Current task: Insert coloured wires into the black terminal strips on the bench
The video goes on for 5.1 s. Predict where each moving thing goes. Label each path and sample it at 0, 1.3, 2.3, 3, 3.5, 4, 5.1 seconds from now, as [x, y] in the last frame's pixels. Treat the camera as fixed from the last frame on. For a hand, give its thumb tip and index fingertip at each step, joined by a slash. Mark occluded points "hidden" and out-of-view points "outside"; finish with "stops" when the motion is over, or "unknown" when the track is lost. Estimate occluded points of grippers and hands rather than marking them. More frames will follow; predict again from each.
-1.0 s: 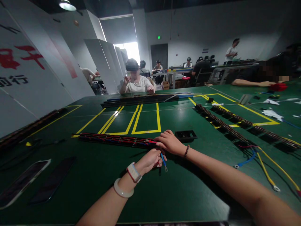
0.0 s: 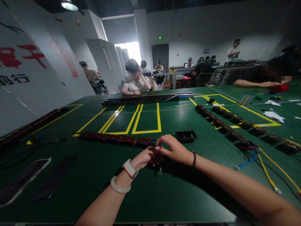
right hand: [157, 149]/[157, 146] [165, 153]/[169, 153] [168, 150]/[168, 152] [171, 137]/[173, 137] [171, 138]/[169, 137] [167, 152]/[161, 149] [163, 143]/[161, 138]

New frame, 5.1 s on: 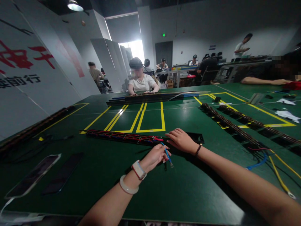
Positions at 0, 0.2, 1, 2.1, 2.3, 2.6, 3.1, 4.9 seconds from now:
left hand: [167, 146]/[168, 148] [168, 147]/[168, 150] [161, 144]/[162, 147] [167, 147]/[168, 149] [168, 148]/[170, 148] [168, 149]/[170, 148] [171, 153]/[172, 148] [165, 144]/[166, 153]
right hand: [168, 142]/[166, 137] [172, 141]/[168, 138] [163, 148]/[157, 134] [177, 139]/[175, 136] [177, 141]/[175, 137] [177, 145]/[175, 141] [176, 145]/[174, 142] unknown

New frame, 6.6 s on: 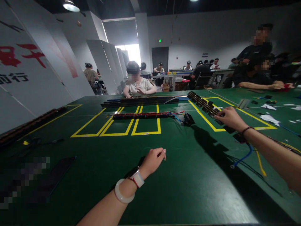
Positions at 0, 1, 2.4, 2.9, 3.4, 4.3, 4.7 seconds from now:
black terminal strip with yellow and blue wires: [214, 112] [127, 143] [121, 145] stops
left hand: [166, 151]/[166, 160] [172, 165]/[169, 171] [161, 147]/[163, 149] [160, 146]/[161, 149] [160, 147]/[162, 151] [161, 148]/[162, 151] [161, 151]/[164, 154]
right hand: [214, 117]/[217, 118] [133, 145]/[134, 142] [159, 147]/[159, 149] [160, 152]/[157, 147] [165, 148]/[170, 153] [167, 155]/[162, 156] [163, 144]/[159, 143]

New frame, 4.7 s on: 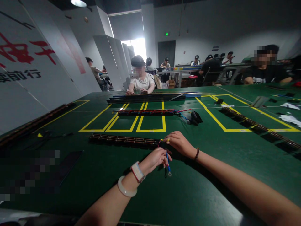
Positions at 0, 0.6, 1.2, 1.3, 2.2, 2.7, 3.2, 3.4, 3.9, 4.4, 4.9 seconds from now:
left hand: [166, 149]/[169, 154] [168, 154]/[169, 154] [168, 153]/[170, 154] [169, 151]/[170, 153] [166, 153]/[162, 157] [158, 143]/[156, 142] [167, 151]/[172, 144] [167, 151]/[170, 150] [165, 149]/[164, 154] [167, 146]/[167, 152] [165, 143]/[169, 151]
right hand: [168, 143]/[164, 142] [150, 141]/[155, 141] [151, 144]/[151, 139] [154, 143]/[153, 137] [172, 143]/[171, 144] [172, 143]/[171, 144] [172, 142]/[171, 143] [172, 142]/[171, 143] [166, 151]/[171, 150] [167, 149]/[169, 149] [167, 152]/[167, 151]

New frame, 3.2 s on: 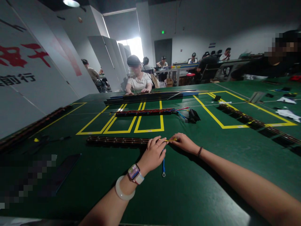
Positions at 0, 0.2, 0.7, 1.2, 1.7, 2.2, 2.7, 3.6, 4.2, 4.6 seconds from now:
left hand: [165, 150]/[169, 143] [165, 150]/[168, 149] [162, 148]/[162, 153] [165, 146]/[165, 152] [163, 143]/[167, 150] [164, 145]/[167, 152] [166, 145]/[167, 153] [163, 145]/[166, 151] [162, 146]/[167, 152] [166, 152]/[168, 156]
right hand: [169, 142]/[169, 143] [169, 141]/[169, 143] [164, 150]/[169, 149] [165, 149]/[167, 149] [165, 151]/[164, 150] [164, 151]/[168, 152] [168, 154]/[173, 158] [170, 146]/[167, 145] [165, 149]/[160, 147] [147, 142]/[150, 141]

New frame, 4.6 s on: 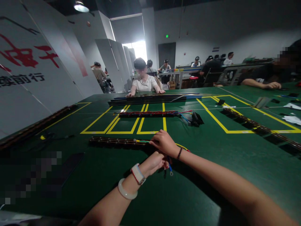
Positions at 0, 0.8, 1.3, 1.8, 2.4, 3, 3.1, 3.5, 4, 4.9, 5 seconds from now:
left hand: [169, 155]/[170, 159] [169, 152]/[169, 158] [165, 155]/[162, 160] [158, 144]/[156, 142] [161, 146]/[163, 139] [165, 153]/[165, 156] [165, 154]/[164, 156] [167, 150]/[167, 153] [169, 147]/[173, 151] [169, 149]/[169, 155] [170, 149]/[170, 155]
right hand: [150, 143]/[153, 143] [170, 143]/[170, 143] [171, 143]/[171, 144] [171, 143]/[171, 145] [171, 143]/[170, 145] [170, 146]/[171, 146] [168, 149]/[171, 148] [167, 152]/[170, 151] [167, 151]/[170, 154] [170, 155]/[175, 156] [169, 158]/[174, 157]

